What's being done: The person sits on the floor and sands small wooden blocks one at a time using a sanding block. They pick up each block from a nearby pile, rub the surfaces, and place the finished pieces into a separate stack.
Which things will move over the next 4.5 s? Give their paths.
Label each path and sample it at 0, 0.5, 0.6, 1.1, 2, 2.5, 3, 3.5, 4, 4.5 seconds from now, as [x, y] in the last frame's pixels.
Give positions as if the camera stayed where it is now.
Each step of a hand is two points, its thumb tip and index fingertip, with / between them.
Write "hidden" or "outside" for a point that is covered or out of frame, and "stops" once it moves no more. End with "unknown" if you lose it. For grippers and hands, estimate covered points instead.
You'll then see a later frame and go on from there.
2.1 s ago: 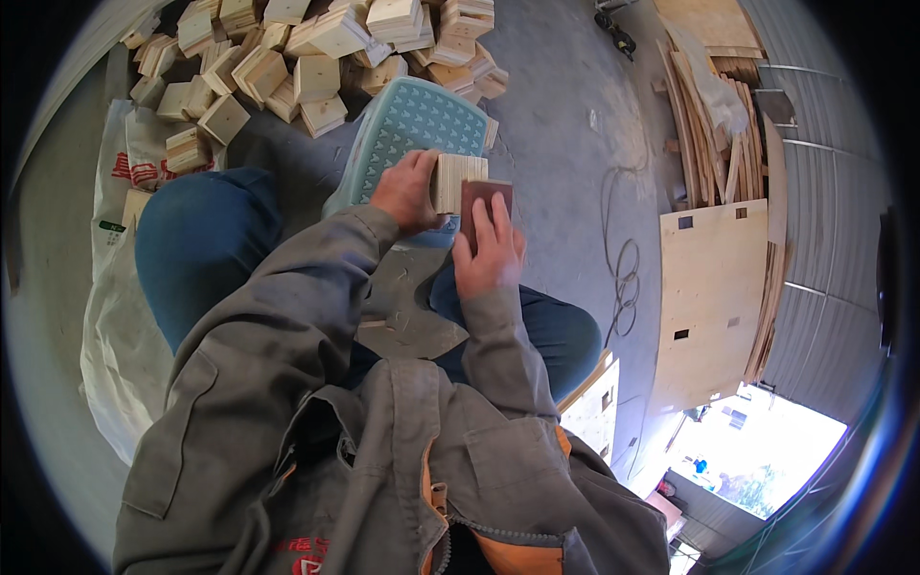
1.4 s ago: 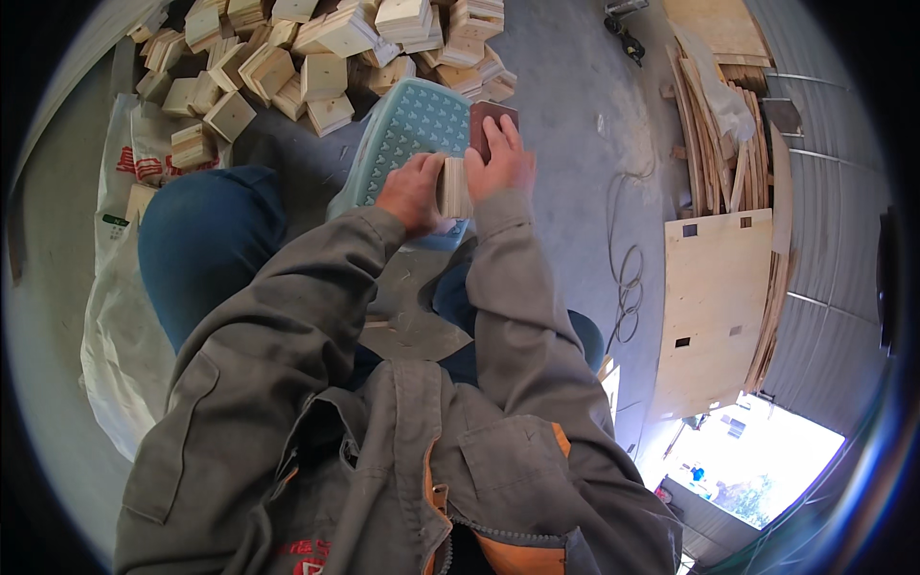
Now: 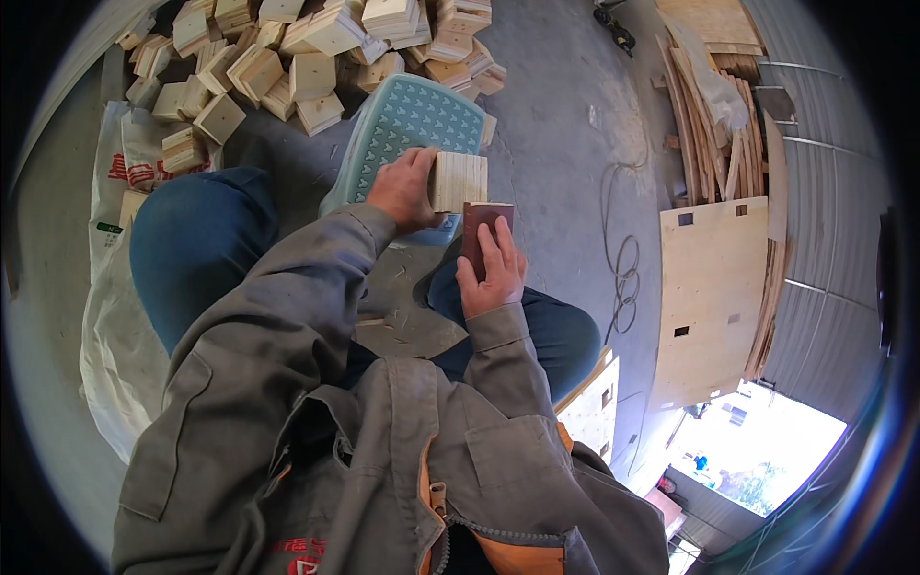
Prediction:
layered plywood block: [460, 181] [457, 180] [457, 182] [456, 180] [439, 171] [430, 168] [435, 178] stops
reddish-brown sanding block: [487, 237] [495, 136] [495, 140] [480, 264] [496, 248] [484, 246] [465, 220] [484, 146] [466, 213] [471, 168]
left hand: [440, 211]/[438, 152] [441, 213]/[436, 152] [441, 214]/[437, 152] [439, 217]/[434, 146] [406, 219]/[429, 169] [410, 207]/[406, 127] [420, 211]/[418, 145] [428, 210]/[428, 149] stops
right hand: [464, 262]/[481, 226] [482, 158]/[493, 124] [484, 162]/[494, 129] [464, 287]/[486, 251] [479, 260]/[511, 235] [467, 264]/[496, 235] [442, 247]/[458, 212] [459, 170]/[474, 135] [445, 238]/[458, 200] [447, 194]/[463, 156]

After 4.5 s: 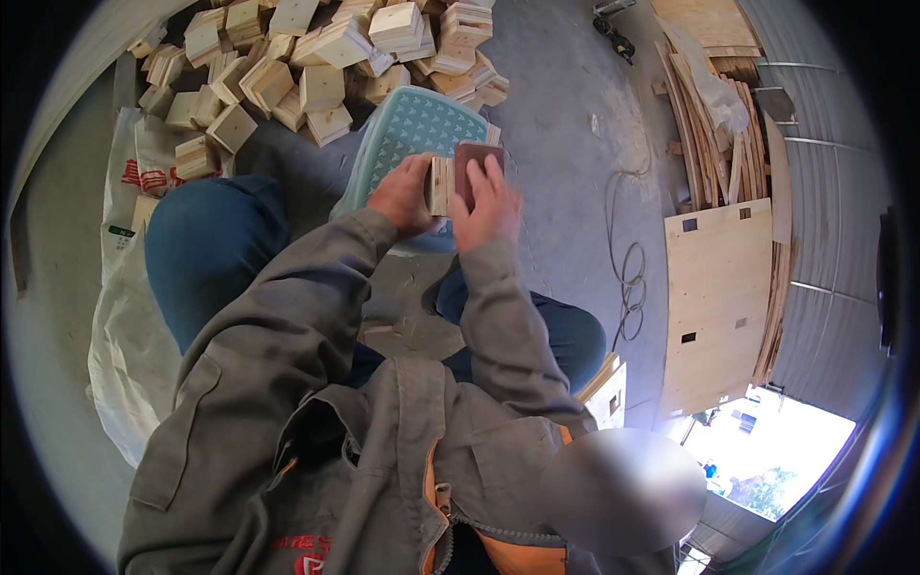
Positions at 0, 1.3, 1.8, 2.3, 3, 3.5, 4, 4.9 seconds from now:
reddish-brown sanding block: [479, 175] [464, 229] [467, 155] [459, 218] [471, 233] [479, 147] [474, 237] [472, 206]
right hand: [456, 201]/[471, 164] [440, 253]/[453, 215] [440, 181]/[455, 146] [442, 243]/[453, 206] [449, 256]/[462, 219] [459, 170]/[472, 136] [450, 259]/[464, 222] [448, 232]/[461, 194]

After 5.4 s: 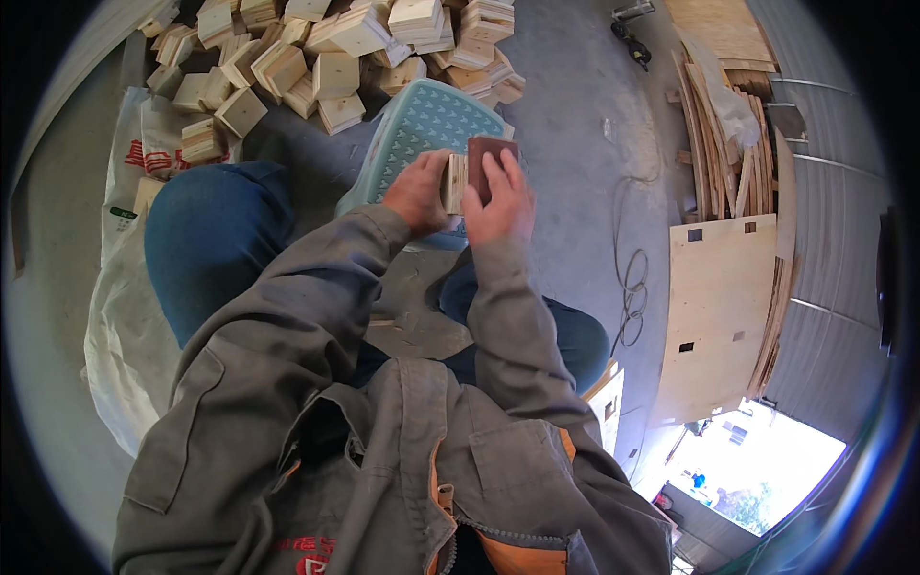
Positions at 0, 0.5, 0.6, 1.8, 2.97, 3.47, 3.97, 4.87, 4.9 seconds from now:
reddish-brown sanding block: [493, 170] [496, 208] [493, 240] [575, 245] [495, 253] [494, 181] [482, 250] [494, 245] [495, 243]
left hand: [457, 214]/[453, 153] [458, 214]/[456, 154] [459, 214]/[457, 155] [457, 219]/[453, 151] [432, 217]/[434, 143] [438, 219]/[442, 155] [447, 218]/[447, 158] stops
right hand: [472, 191]/[487, 156] [472, 232]/[492, 194] [468, 262]/[486, 225] [569, 244]/[589, 227] [470, 275]/[502, 241] [468, 202]/[487, 169] [454, 271]/[476, 236] [468, 263]/[494, 229] [468, 262]/[493, 228]

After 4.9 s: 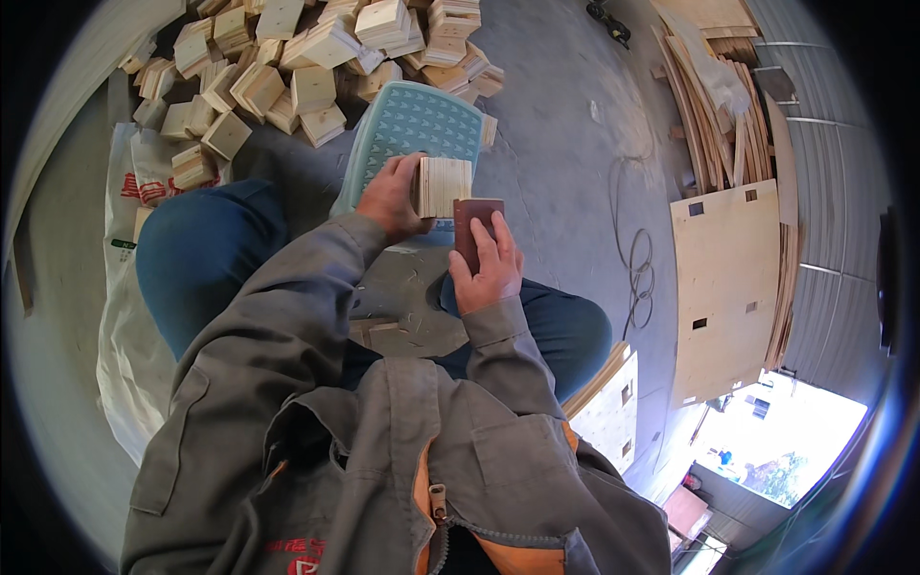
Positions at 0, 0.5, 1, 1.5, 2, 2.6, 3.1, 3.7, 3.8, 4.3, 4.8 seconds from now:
layered plywood block: [444, 187] [446, 184] [448, 186] [444, 185] [449, 182] [444, 186] [448, 183] [448, 186] [444, 185] [432, 166] [350, 124]
reddish-brown sanding block: [479, 234] [482, 140] [473, 232] [475, 137] [455, 236] [477, 140] [478, 236] [488, 145] [477, 180] [456, 271] [451, 225]
left hand: [430, 215]/[423, 157] [430, 220]/[425, 156] [433, 217]/[427, 156] [433, 218]/[427, 156] [440, 211]/[427, 155] [436, 219]/[430, 155] [434, 214]/[427, 153] [436, 220]/[430, 155] [432, 216]/[425, 154] [433, 197]/[414, 140] [345, 132]/[353, 130]
right hand: [455, 256]/[475, 219] [463, 160]/[477, 127] [455, 258]/[469, 219] [454, 156]/[468, 124] [439, 265]/[448, 225] [457, 162]/[473, 127] [457, 259]/[473, 221] [464, 167]/[481, 135] [455, 206]/[473, 169] [439, 299]/[460, 261] [441, 229]/[466, 208]

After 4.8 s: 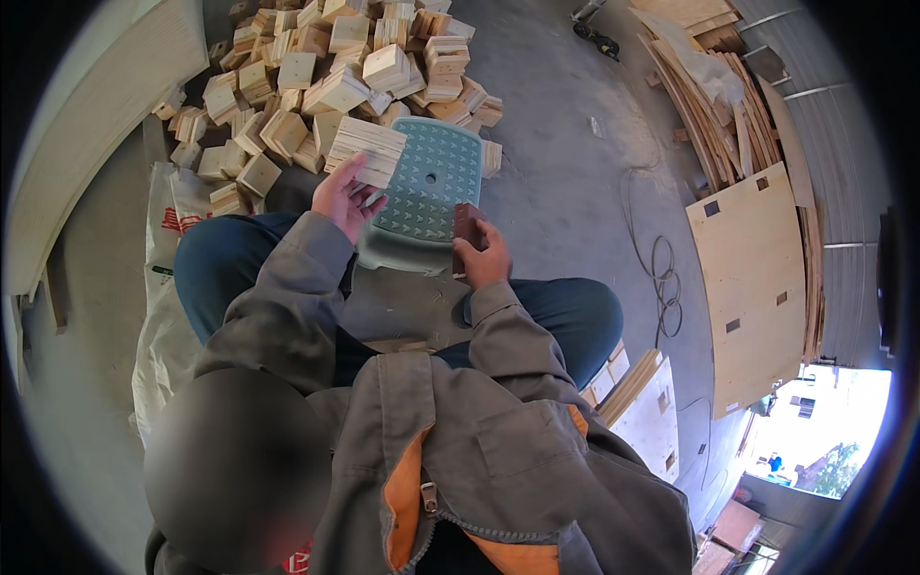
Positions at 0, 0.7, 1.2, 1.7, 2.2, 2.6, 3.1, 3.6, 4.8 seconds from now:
layered plywood block: [365, 152] [415, 184] [460, 232] [463, 248] [468, 246] [474, 246] [486, 232] [669, 272] [566, 314]
reddish-brown sanding block: [466, 239] [445, 220] [454, 211] [463, 200] hidden hidden hidden [442, 217] [440, 220]
left hand: [361, 158]/[369, 158] [413, 224]/[389, 155] [427, 257]/[436, 195] [427, 260]/[438, 200] [425, 257]/[430, 190] [439, 255]/[440, 184] [425, 251]/[430, 176] [425, 255]/[435, 202] [414, 258]/[424, 229]
right hand: [457, 243]/[478, 222] [454, 222]/[468, 208] [457, 254]/[458, 205] [458, 245]/[469, 204] [460, 238]/[469, 201] [465, 232]/[483, 196] [487, 221]/[513, 199] [672, 277]/[683, 274] [553, 312]/[565, 300]

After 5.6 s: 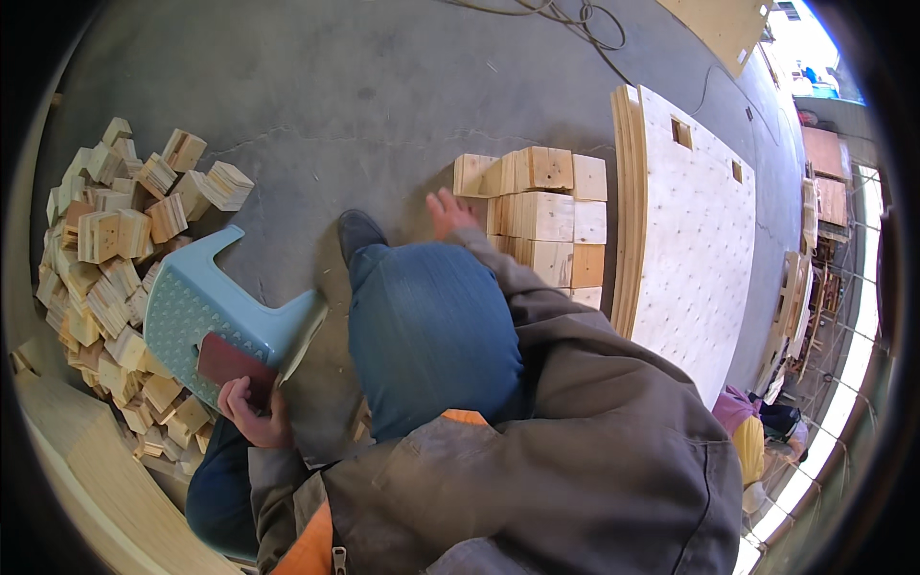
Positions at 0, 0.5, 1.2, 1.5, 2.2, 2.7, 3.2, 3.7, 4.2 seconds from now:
reddish-brown sanding block: [237, 369] [230, 363] [229, 385] [227, 390] [239, 350] [230, 373] [219, 379] [221, 380] [233, 361]
layered plywood block: [160, 390] [160, 390] [160, 390] [160, 390] [160, 390] [157, 357] [158, 353] [171, 388] [184, 416]
left hand: [275, 387]/[244, 378] [288, 385]/[259, 368] [276, 401]/[241, 389] [263, 405]/[230, 395] [206, 383]/[192, 391] [182, 352]/[158, 368] [175, 339]/[152, 362] [181, 376]/[167, 399] [208, 404]/[171, 406]
right hand: [437, 223]/[430, 194] [472, 221]/[471, 189] [321, 229]/[308, 139] [257, 354]/[215, 291] [261, 380]/[226, 328] [262, 404]/[227, 353] [262, 410]/[225, 359] [254, 403]/[216, 354] [257, 380]/[224, 326]

